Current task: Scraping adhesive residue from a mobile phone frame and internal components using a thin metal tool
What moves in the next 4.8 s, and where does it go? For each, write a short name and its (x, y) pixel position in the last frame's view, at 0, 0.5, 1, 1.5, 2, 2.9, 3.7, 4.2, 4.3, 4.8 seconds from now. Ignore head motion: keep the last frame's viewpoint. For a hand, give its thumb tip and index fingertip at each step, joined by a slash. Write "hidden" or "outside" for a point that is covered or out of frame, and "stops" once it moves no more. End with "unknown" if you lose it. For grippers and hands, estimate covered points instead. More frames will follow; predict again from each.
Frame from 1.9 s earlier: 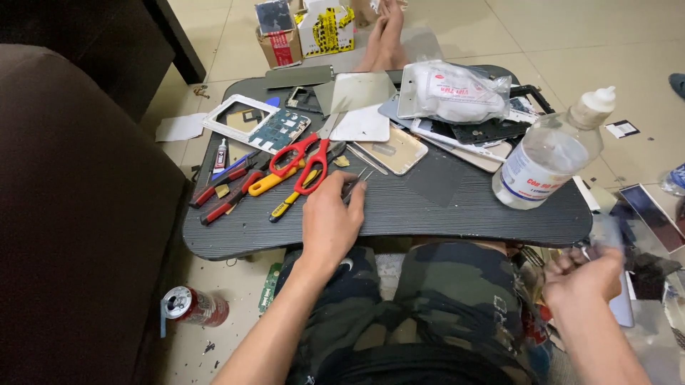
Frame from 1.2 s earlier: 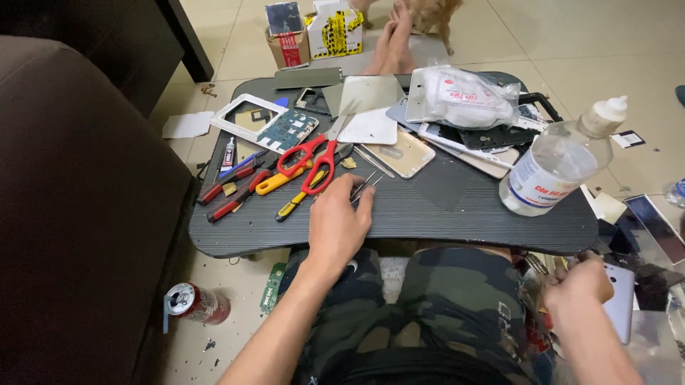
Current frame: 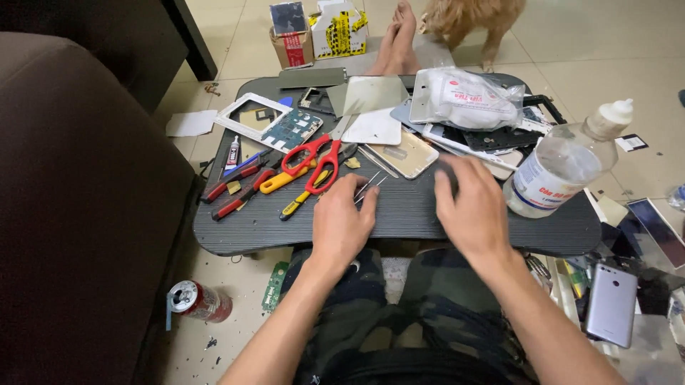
curved metal tweezers: (368, 186) (366, 186) (358, 178) (349, 176) (339, 186) (367, 191) (386, 196) stops
white plastic device frame: (479, 142) (477, 132) (450, 154) (409, 200) (399, 200) (392, 229) stops
plastic bag of white cotton: (471, 101) (471, 101) (431, 117) (396, 144) (397, 119) stops
left hand: (375, 192)/(366, 185) (373, 191)/(364, 185) (361, 180)/(360, 182) (353, 175)/(354, 178) (352, 194)/(342, 185) (368, 195)/(363, 196) (387, 192)/(385, 193) (384, 195)/(384, 194) stops
right hand: (442, 172)/(442, 158) (424, 155)/(430, 149) (403, 176)/(414, 168) (392, 229)/(396, 233) (420, 160)/(435, 130) (420, 196)/(418, 180) stops

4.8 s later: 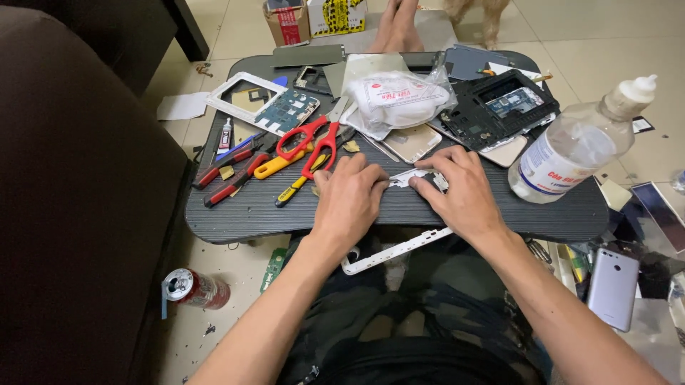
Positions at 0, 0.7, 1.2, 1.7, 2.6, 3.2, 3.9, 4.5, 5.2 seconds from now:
left hand: (384, 183)/(384, 181) (385, 181)/(384, 180) (384, 183)/(382, 182) (385, 184)/(384, 183) (387, 175)/(386, 177) (392, 169)/(391, 175) (388, 177)/(387, 180) (387, 180)/(387, 182) (392, 175)/(389, 175)

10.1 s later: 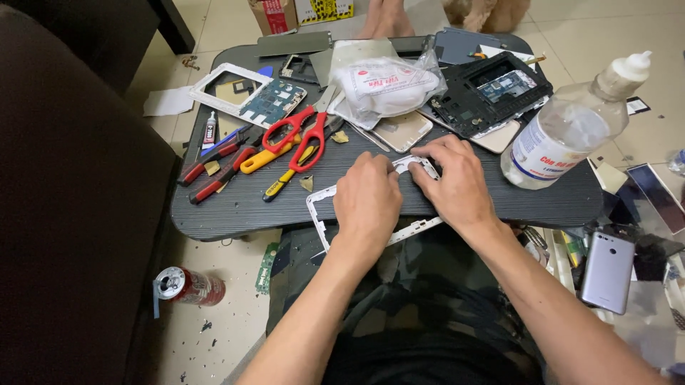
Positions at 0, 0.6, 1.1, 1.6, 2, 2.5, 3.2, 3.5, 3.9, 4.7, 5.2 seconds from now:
curved metal tweezers: (393, 170) (355, 166) (355, 171) (340, 191) (342, 174) (354, 186) (357, 208) (358, 206) (363, 204) (368, 204) (370, 206)
white plastic device frame: (379, 207) (387, 212) (386, 210) (410, 209) (452, 201) (446, 203) stops
left hand: (391, 177)/(388, 173) (360, 173)/(349, 164) (360, 185)/(347, 182) (368, 203)/(361, 204) (334, 179)/(345, 189) (353, 190)/(352, 184) (355, 214)/(354, 204) (355, 215)/(355, 209) (355, 216)/(355, 213) (358, 217)/(363, 211) (357, 222)/(362, 216)
right hand: (413, 167)/(411, 153) (425, 162)/(424, 141) (437, 178)/(435, 169) (426, 154)/(436, 140) (402, 157)/(400, 152) (396, 158)/(393, 152) (380, 170)/(396, 150) stops

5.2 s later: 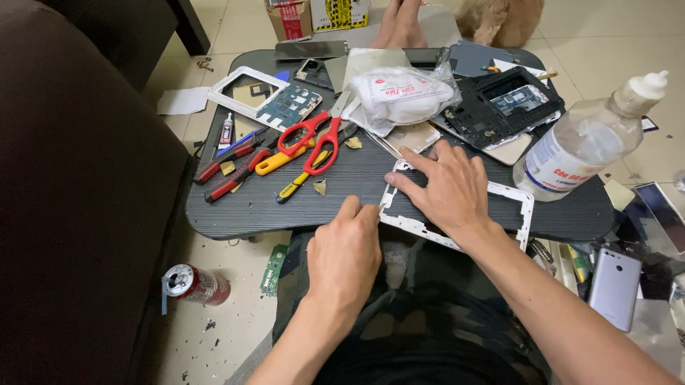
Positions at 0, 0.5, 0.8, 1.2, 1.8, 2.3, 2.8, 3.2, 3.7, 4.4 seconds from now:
curved metal tweezers: (381, 207) (382, 207) (383, 203) (383, 205) (378, 201) (367, 191) (375, 173) stops
left hand: (367, 223)/(373, 217) (372, 222)/(375, 217) (370, 218)/(373, 216) (372, 217)/(374, 214) (373, 208)/(375, 203) (368, 198)/(364, 193) (378, 179)/(371, 173) (377, 182)/(371, 175) (376, 180)/(371, 173) (371, 179)/(372, 179)
right hand: (390, 175)/(404, 156) (392, 175)/(404, 156) (392, 174)/(404, 153) (391, 173)/(403, 153) (390, 175)/(403, 153) (405, 170)/(400, 154) (403, 173)/(408, 169) stops

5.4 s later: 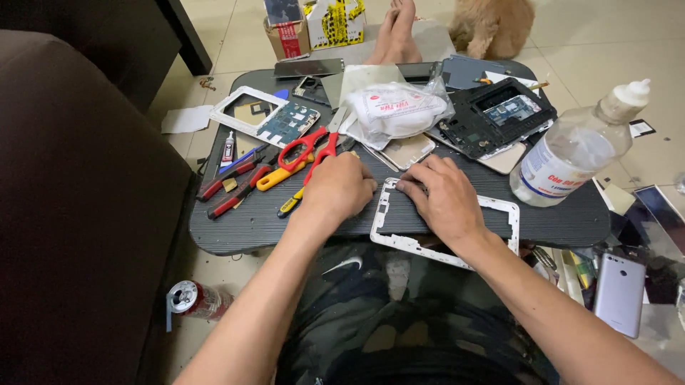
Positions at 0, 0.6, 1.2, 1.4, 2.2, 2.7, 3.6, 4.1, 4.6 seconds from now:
curved metal tweezers: (375, 185) (358, 178) (366, 198) (367, 197) (371, 199) (361, 183) (328, 180) (358, 206) (367, 205)
white plastic device frame: (445, 226) (444, 222) (446, 224) (447, 223) (450, 225) (455, 231) (450, 131) (440, 181) (440, 179)
left hand: (366, 184)/(372, 183) (356, 185)/(356, 185) (373, 189)/(374, 199) (371, 191)/(373, 198) (374, 193)/(377, 200) (370, 189)/(365, 183) (326, 190)/(330, 191) (358, 208)/(357, 209) (364, 214)/(361, 218)
right hand: (400, 186)/(404, 182) (403, 176)/(407, 169) (404, 173)/(411, 172) (406, 173)/(412, 171) (408, 175)/(415, 172) (409, 184)/(413, 186) (394, 184)/(391, 170) (386, 199)/(389, 196) (384, 201)/(388, 200)

